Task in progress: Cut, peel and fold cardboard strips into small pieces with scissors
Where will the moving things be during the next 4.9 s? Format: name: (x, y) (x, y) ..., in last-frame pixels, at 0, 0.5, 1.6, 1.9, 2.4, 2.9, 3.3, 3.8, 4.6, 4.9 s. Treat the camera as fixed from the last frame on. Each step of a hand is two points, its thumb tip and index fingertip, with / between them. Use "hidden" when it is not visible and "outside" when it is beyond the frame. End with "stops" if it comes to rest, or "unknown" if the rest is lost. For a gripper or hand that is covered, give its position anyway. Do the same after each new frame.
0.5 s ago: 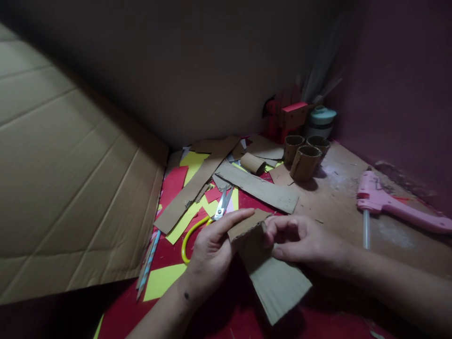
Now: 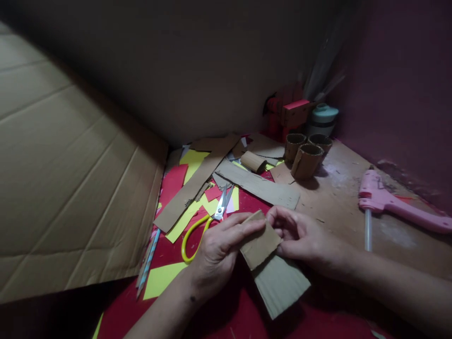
small folded cardboard strip: (269, 262) (271, 264) (268, 249) (273, 256) (271, 266) (275, 271) (267, 267) (274, 282) (271, 265) (276, 262)
left hand: (252, 237)/(271, 223) (254, 245)/(270, 239) (246, 224)/(252, 214) (259, 226)/(271, 225) (261, 237)/(272, 232) (264, 229)/(267, 244) (257, 224)/(261, 240) (265, 232)/(267, 245) (256, 224)/(254, 241) (266, 236)/(263, 245)
right hand: (271, 252)/(270, 230) (267, 214)/(269, 235) (269, 220)/(282, 232) (269, 223)/(284, 240) (264, 227)/(266, 222) (266, 225)/(271, 233) (262, 222)/(271, 229) (263, 229)/(276, 239) (265, 221)/(268, 236) (267, 217)/(270, 232)

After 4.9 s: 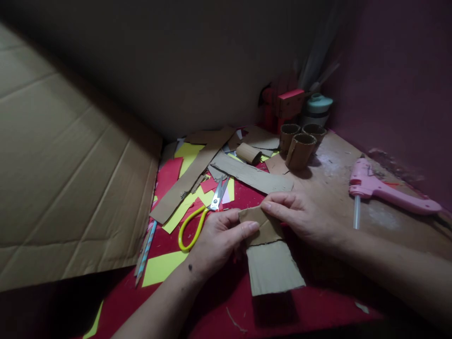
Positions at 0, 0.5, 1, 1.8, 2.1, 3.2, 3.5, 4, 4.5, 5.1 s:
small folded cardboard strip: (268, 246) (276, 263) (265, 242) (250, 214) (250, 215) (255, 219) (252, 213) (247, 213) (246, 221) (258, 227)
left hand: (259, 222)/(256, 231) (260, 219)/(254, 238) (252, 216)/(249, 214) (252, 219)/(236, 190) (257, 223)/(247, 208) (249, 202)/(245, 214) (247, 201)/(248, 204) (232, 192)/(250, 197) (240, 199)/(245, 207) (250, 212)/(246, 192)
right hand: (259, 204)/(262, 219) (258, 214)/(262, 226) (258, 209)/(258, 216) (262, 213)/(251, 221) (255, 213)/(256, 226) (255, 219)/(253, 219) (257, 207)/(248, 195) (259, 217)/(250, 195) (268, 217)/(266, 228) (262, 225)/(257, 197)

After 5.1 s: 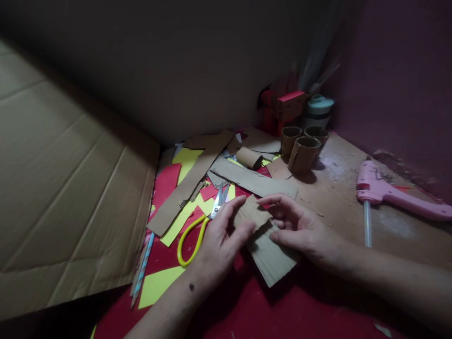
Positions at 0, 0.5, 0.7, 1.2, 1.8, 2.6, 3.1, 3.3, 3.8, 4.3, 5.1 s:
small folded cardboard strip: (264, 240) (256, 239) (252, 234) (257, 222) (259, 218) (260, 217) (256, 232) (256, 236) (264, 247) (265, 234) (259, 217)
left hand: (255, 223)/(249, 200) (239, 207)/(247, 213) (235, 204)/(242, 216) (243, 217)/(249, 204) (248, 224)/(253, 201) (243, 216)/(247, 201) (247, 216)/(244, 210) (249, 220)/(242, 202) (252, 227)/(254, 207) (247, 214)/(254, 221) (254, 228)/(258, 230)
right hand: (268, 238)/(261, 206) (270, 233)/(269, 213) (271, 237)/(258, 228) (266, 222)/(267, 226) (268, 217)/(265, 220) (267, 221)/(260, 218) (263, 244)/(268, 239) (266, 245)/(269, 234) (264, 233)/(261, 225) (265, 222)/(253, 212) (272, 232)/(252, 219)

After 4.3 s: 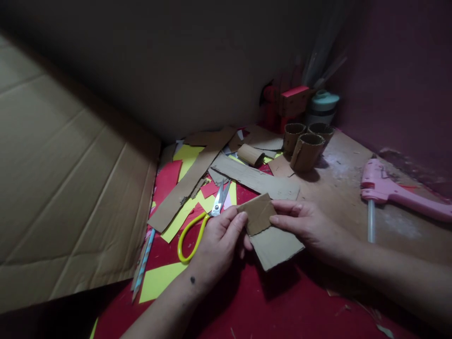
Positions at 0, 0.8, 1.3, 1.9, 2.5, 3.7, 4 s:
small folded cardboard strip: (266, 232) (260, 214) (262, 216) (261, 232) (268, 227) (268, 238) (272, 239)
left hand: (248, 212)/(255, 218) (255, 226)/(259, 228) (260, 232)/(243, 199) (261, 224)/(254, 236) (252, 209)/(261, 236) (258, 240)/(261, 243) (251, 235)/(261, 235)
right hand: (266, 220)/(254, 209) (274, 230)/(253, 217) (266, 222)/(269, 224) (265, 226)/(258, 226) (265, 216)/(253, 224) (274, 242)/(262, 244) (284, 235)/(254, 225)

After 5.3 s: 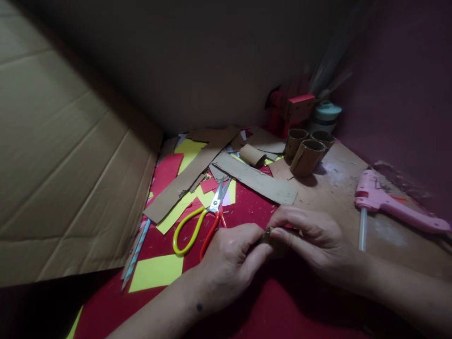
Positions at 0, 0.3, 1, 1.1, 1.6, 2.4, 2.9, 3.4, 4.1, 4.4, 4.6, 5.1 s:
small folded cardboard strip: (272, 237) (280, 241) (268, 227) (270, 226) (263, 225) (260, 229) (267, 230) (275, 227) (274, 224) (276, 220) (278, 219) (284, 216)
scissors with yellow and red handles: (213, 208) (213, 208) (213, 208) (213, 208) (213, 208) (213, 208) (213, 208) (213, 208) (213, 208) (214, 208) (211, 212) (225, 243)
left hand: (273, 245)/(265, 260) (278, 248)/(270, 257) (268, 234)/(264, 242) (271, 235)/(266, 242) (263, 228)/(258, 228) (262, 232)/(258, 242) (263, 241)/(257, 249) (268, 240)/(255, 254) (228, 220)/(221, 230) (209, 233)/(203, 218) (201, 238)/(203, 220) (224, 281)/(236, 232)
right hand: (274, 229)/(272, 241) (278, 220)/(277, 232) (272, 226)/(268, 235) (273, 225)/(267, 232) (262, 231)/(263, 246) (263, 233)/(267, 252) (266, 226)/(265, 233) (267, 227)/(265, 231) (268, 221)/(266, 223) (268, 217)/(266, 219) (270, 216)/(268, 217) (277, 214)/(272, 211)

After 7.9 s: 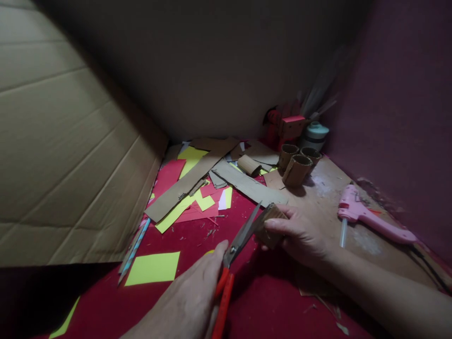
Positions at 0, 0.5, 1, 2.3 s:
small folded cardboard strip: (270, 225) (269, 228) (270, 228) (264, 243)
scissors with yellow and red handles: (228, 258) (235, 255) (236, 259) (247, 207)
left hand: (218, 290)/(234, 246) (227, 290)/(243, 248) (225, 297)/(242, 258) (275, 241)/(256, 206)
right hand: (265, 223)/(259, 222) (263, 232)/(256, 227) (263, 231)/(256, 227) (253, 254)/(252, 247)

